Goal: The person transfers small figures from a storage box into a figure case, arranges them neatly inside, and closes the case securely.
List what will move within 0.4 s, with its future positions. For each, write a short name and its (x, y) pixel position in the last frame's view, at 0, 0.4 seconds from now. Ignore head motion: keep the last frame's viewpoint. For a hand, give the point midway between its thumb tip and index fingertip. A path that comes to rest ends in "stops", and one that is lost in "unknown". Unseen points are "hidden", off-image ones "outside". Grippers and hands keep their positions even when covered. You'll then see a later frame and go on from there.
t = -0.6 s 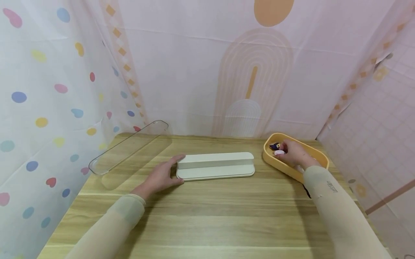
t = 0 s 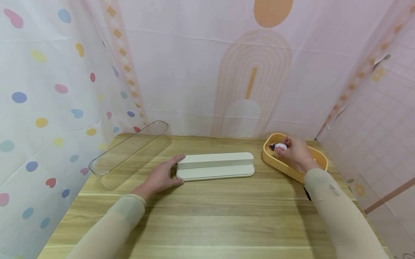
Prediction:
pink and white figure: (281, 148) (255, 141)
right hand: (268, 148) (246, 141)

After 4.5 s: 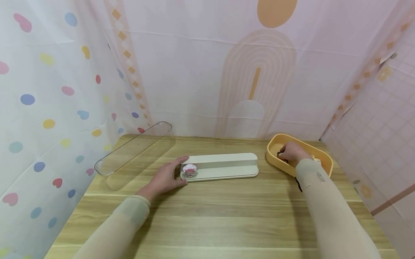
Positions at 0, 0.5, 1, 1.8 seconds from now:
purple and yellow figure: (280, 153) (280, 149) (283, 150) (286, 143)
right hand: (269, 156) (268, 148) (270, 148) (274, 142)

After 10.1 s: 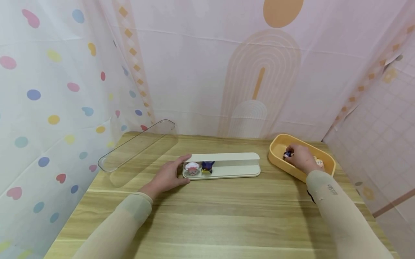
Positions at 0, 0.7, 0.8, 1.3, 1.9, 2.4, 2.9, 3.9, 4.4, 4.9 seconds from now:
small dark blue figure: (287, 155) (275, 146) (267, 146) (228, 164) (219, 169) stops
white and yellow figure: hidden hidden hidden (303, 167) (303, 167) (303, 167) (303, 167) (303, 167) (298, 163) (296, 162)
right hand: (275, 154) (266, 147) (258, 148) (220, 163) (210, 169) (212, 168) (220, 159) (292, 164) (288, 164) (286, 161)

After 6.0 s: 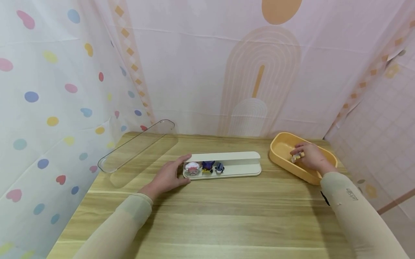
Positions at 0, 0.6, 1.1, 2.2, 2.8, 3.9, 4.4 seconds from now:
white and yellow figure: (297, 157) hidden hidden (279, 148) (280, 148) (288, 153) (277, 139)

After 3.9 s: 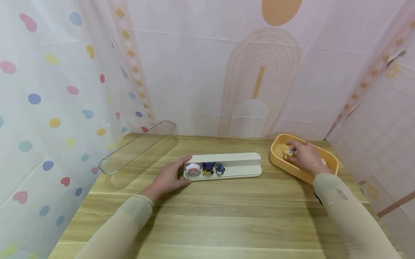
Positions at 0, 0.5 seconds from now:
white and yellow figure: (289, 154) (278, 140)
right hand: (276, 151) (269, 139)

